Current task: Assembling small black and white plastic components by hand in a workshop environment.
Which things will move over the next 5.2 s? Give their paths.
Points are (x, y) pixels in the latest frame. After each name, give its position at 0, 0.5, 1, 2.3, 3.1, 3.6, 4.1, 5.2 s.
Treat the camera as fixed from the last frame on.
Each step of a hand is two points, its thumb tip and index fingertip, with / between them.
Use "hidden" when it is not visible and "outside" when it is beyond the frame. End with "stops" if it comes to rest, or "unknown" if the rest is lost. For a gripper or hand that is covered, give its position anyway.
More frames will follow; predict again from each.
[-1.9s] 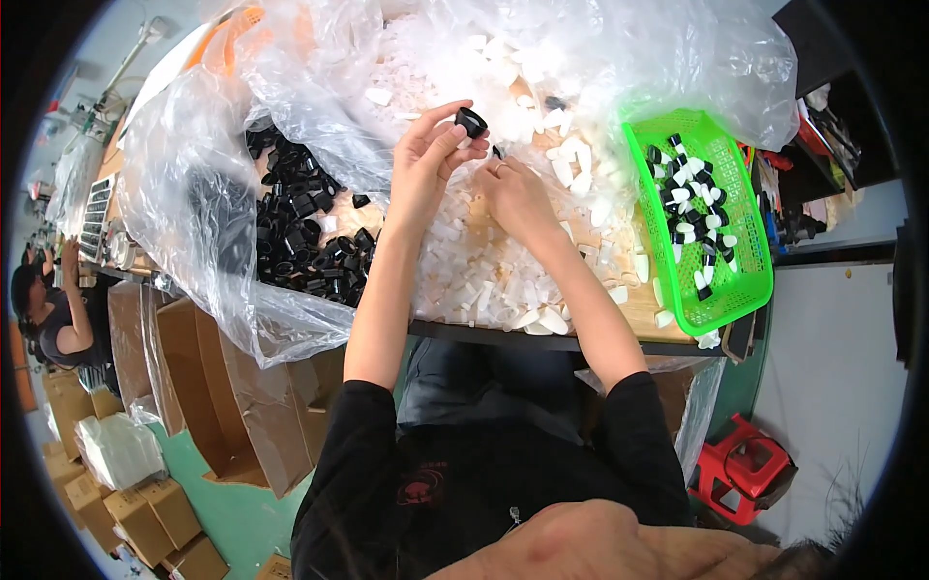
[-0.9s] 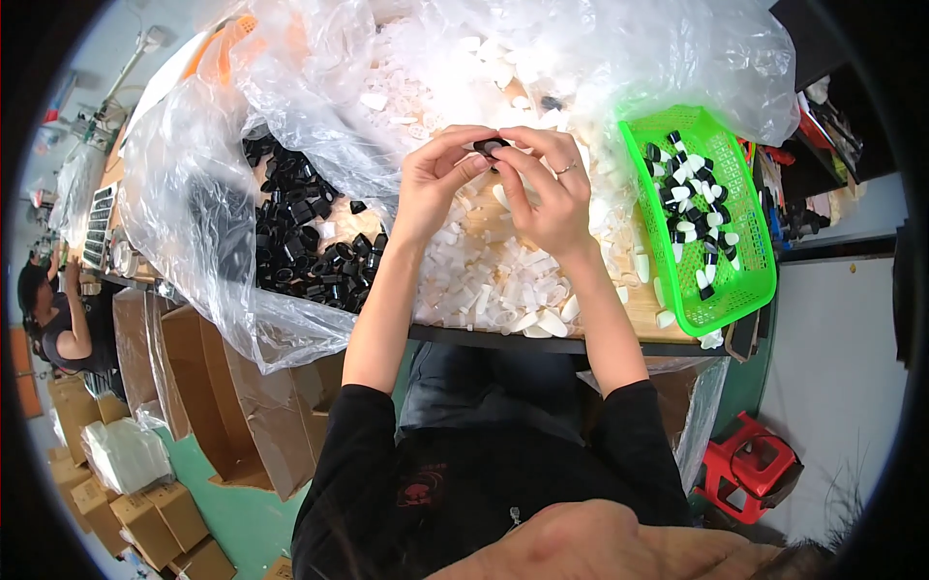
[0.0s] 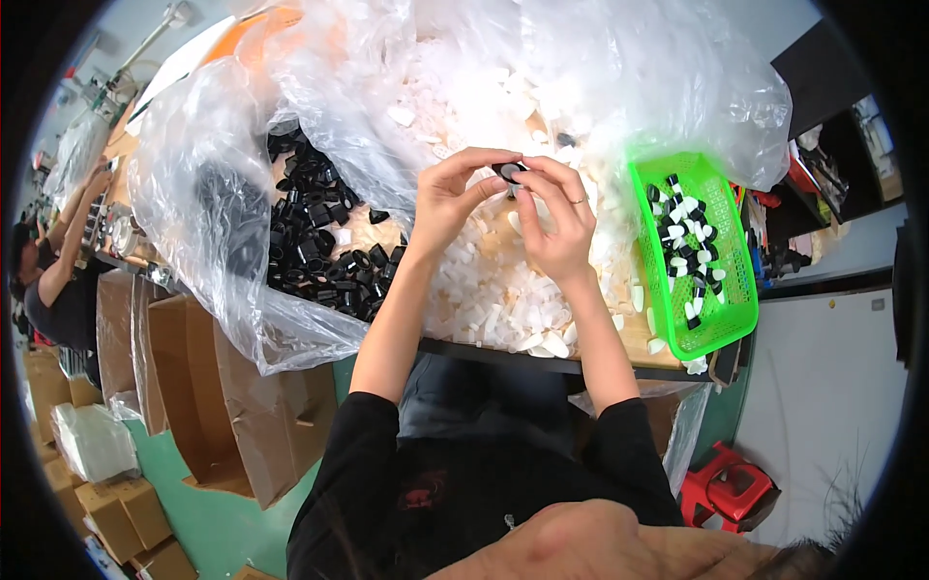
black oval plastic cap: (509, 171) (376, 136) (392, 128) (512, 177) (538, 191) (530, 198) (557, 215) (519, 182)
translucent oval plastic insert: (509, 171) hidden hidden (512, 177) (523, 188) (530, 196) (557, 214) hidden
left hand: (505, 185)/(509, 155) (375, 141)/(368, 128) (388, 129)/(382, 122) (507, 191)/(512, 168) (533, 198)/(539, 187) (500, 192)/(509, 182) (369, 223)/(366, 212) (511, 177)/(511, 170)
right hand: (521, 194)/(518, 175) (418, 129)/(415, 120) (429, 162)/(434, 144) (531, 232)/(524, 225) (541, 203)/(541, 185) (536, 202)/(534, 189) (563, 229)/(562, 200) (568, 197)/(572, 182)

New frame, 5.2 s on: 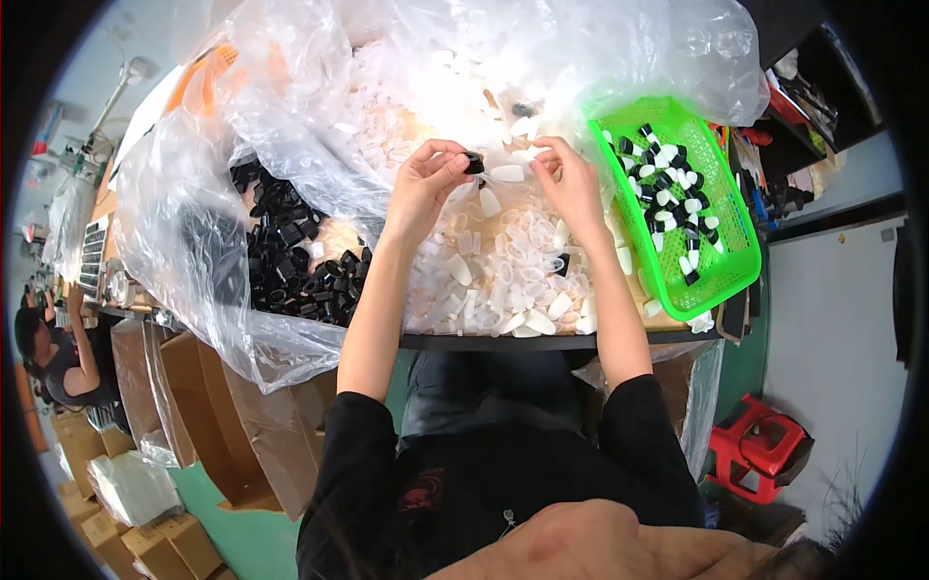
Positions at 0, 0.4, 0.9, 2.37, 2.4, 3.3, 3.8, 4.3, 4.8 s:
black oval plastic cap: (472, 162) (470, 160) (473, 174) (460, 178) (460, 178) (463, 176) (457, 177) stops
white plastic tip piece: (528, 154) (529, 153) (506, 159) (496, 160) (497, 160) (483, 167) (472, 165) (489, 169) (497, 169)
left hand: (462, 158)/(462, 152) (465, 164)/(475, 144) (487, 174)/(496, 185) (488, 179)/(485, 178) (489, 179)/(485, 178) (486, 172)/(491, 177) (479, 167)/(481, 172) (459, 164)/(475, 158) (478, 176)/(484, 174)
right hand: (532, 167)/(533, 150) (538, 153)/(537, 129) (516, 163)/(518, 152) (498, 179)/(503, 174) (498, 179)/(503, 174) (501, 177)/(496, 175) (503, 174)/(504, 173) (508, 178)/(514, 170) (514, 173)/(517, 156)

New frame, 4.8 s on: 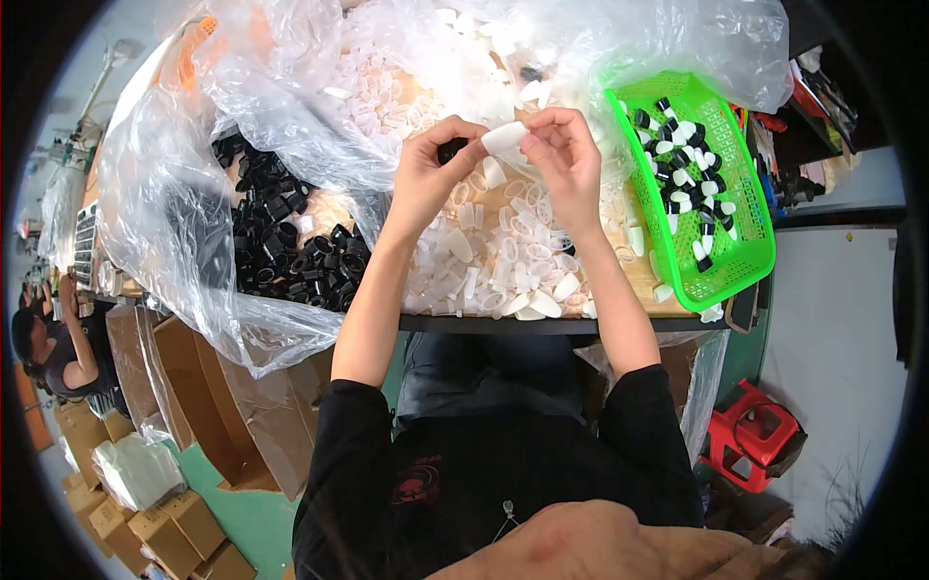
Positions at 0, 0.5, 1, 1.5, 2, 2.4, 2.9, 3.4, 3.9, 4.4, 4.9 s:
black oval plastic cap: (451, 149) (460, 153) (452, 156) (459, 166) (451, 163) (445, 161) (452, 159) (458, 157) (448, 156) (461, 167) (458, 165)
white plastic tip piece: (504, 138) (502, 145) (500, 128) (480, 130) (471, 130) (515, 134) (503, 140) (505, 142) (493, 149) (492, 151) (508, 145)
right hand: (524, 143)/(527, 125) (508, 153)/(530, 122) (504, 153)/(511, 139) (500, 164)/(487, 138) (497, 181)/(474, 126) (518, 143)/(502, 123) (506, 143)/(485, 131) (516, 138)/(486, 125) (510, 152)/(488, 142) (510, 153)/(471, 135) (513, 145)/(487, 127)

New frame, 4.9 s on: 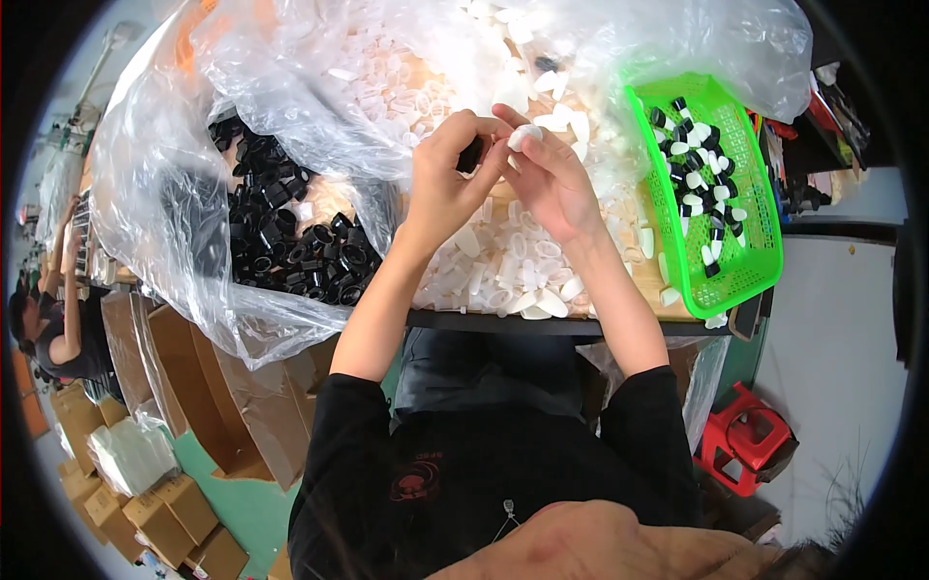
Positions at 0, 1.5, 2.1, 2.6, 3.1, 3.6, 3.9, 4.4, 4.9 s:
black oval plastic cap: (470, 155) (446, 160) (455, 169) (467, 171) (454, 157) (461, 155) stops
white plastic tip piece: (524, 138) (530, 138) (500, 126) (509, 138) (504, 128) (518, 144) (513, 149) (518, 152) (510, 135)
left hand: (503, 147)/(500, 140) (483, 139)/(478, 139) (497, 147)/(486, 134) (503, 154)/(495, 143) (488, 141)/(480, 144) (503, 151)/(498, 141) stops
right hand: (531, 137)/(502, 116) (520, 166)/(525, 141) (502, 180)/(497, 131) (521, 158)/(522, 137) (549, 140)/(537, 129) (523, 155)/(542, 116) (528, 164)/(535, 141) (533, 155)/(531, 147) (523, 149)/(525, 139)

